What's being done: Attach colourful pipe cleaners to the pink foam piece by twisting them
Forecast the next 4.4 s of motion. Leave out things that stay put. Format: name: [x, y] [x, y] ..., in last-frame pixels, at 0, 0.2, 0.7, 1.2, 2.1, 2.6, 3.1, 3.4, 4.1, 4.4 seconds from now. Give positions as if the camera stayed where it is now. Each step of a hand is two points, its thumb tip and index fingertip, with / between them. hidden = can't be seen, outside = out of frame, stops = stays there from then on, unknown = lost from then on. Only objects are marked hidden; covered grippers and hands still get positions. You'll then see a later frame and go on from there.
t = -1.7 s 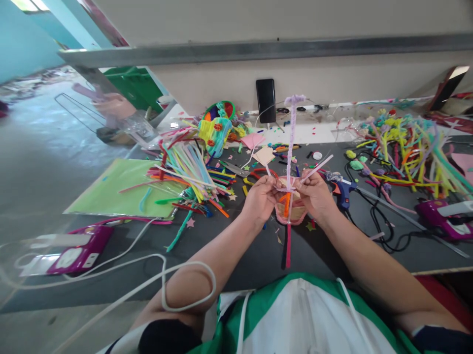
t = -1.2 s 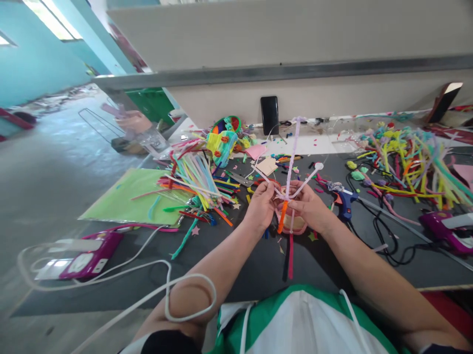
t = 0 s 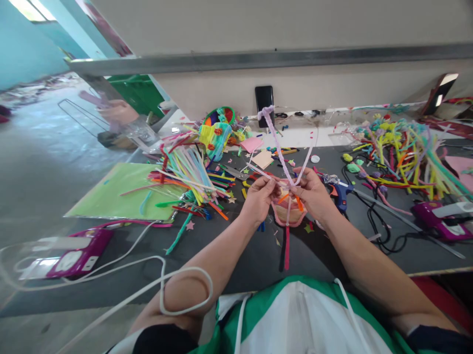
left hand: [276, 181]/[278, 181] [276, 181]/[277, 180] [275, 181]/[271, 183] [280, 182]/[276, 184] [286, 189]/[279, 175] [291, 191]/[284, 191] [285, 188]/[281, 190] [286, 189]/[280, 191] [284, 194]/[283, 192] [280, 193]/[284, 195]
right hand: [291, 188]/[295, 172] [289, 189]/[294, 176] [290, 189]/[297, 178] [290, 187]/[298, 179] [289, 188]/[297, 179] [291, 187]/[299, 179] [290, 190]/[288, 184] [292, 188]/[293, 186] [290, 187]/[287, 189] [289, 188]/[290, 192]

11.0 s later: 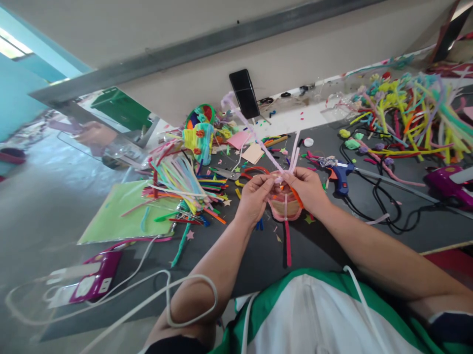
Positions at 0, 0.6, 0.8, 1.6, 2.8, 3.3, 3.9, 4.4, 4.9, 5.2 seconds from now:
twisted lilac and orange pipe cleaner piece: [284, 176] [282, 177] [283, 177] [284, 177] [282, 176] [278, 180] [276, 179] [273, 180] [273, 180] [276, 182]
right hand: [282, 174]/[282, 180] [279, 178]/[280, 181] [280, 177]/[280, 180] [283, 175]/[282, 180] [281, 176]/[283, 183] [276, 181]/[274, 185] [274, 183]/[270, 184] [275, 182]/[270, 179] [294, 168]/[288, 165] [291, 170]/[286, 167]

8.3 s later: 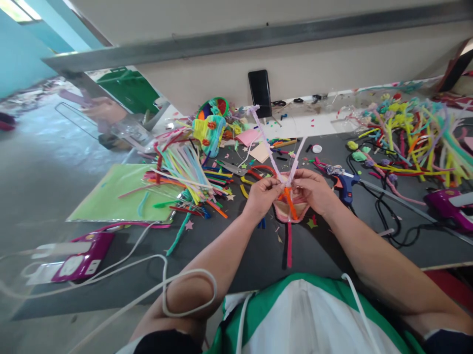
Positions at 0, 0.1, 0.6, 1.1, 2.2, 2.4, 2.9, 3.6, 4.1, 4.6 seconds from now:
twisted lilac and orange pipe cleaner piece: [286, 184] [286, 183] [286, 185] [283, 180] [293, 189] [283, 179] [272, 179] [284, 184] stops
left hand: [286, 186]/[282, 188] [286, 185]/[282, 189] [286, 186]/[282, 188] [283, 185]/[281, 188] [285, 196]/[286, 196] [277, 186]/[276, 190] [268, 174]/[267, 181] [281, 182]/[278, 185] stops
right hand: [293, 181]/[290, 176] [292, 182]/[289, 176] [299, 176]/[300, 174] [292, 184]/[284, 175] [297, 185]/[291, 176] [296, 189]/[288, 186] [285, 207]/[273, 203] [282, 188]/[288, 179] [291, 180]/[289, 181] [289, 181]/[289, 181]

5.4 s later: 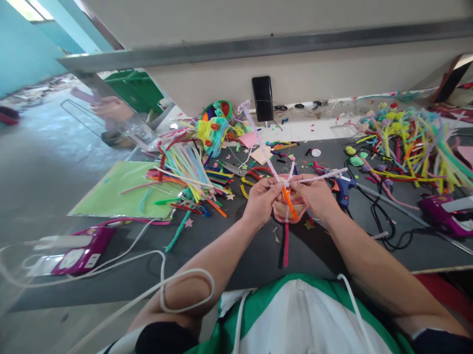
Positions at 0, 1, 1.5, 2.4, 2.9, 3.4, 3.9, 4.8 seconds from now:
twisted lilac and orange pipe cleaner piece: [285, 184] [284, 185] [285, 186] [286, 187] [281, 184] [284, 184] [284, 184] [304, 175]
left hand: [284, 184]/[279, 186] [285, 185]/[281, 189] [285, 185]/[280, 189] [286, 188]/[282, 188] [281, 182]/[277, 185] [284, 185]/[278, 181] [283, 184]/[276, 182] [310, 166]/[309, 172]
right hand: [289, 183]/[289, 184] [290, 184]/[289, 183] [291, 181]/[290, 183] [289, 186]/[286, 183] [291, 179]/[292, 181] [284, 185]/[284, 185] [283, 185]/[283, 183] [299, 180]/[300, 184]

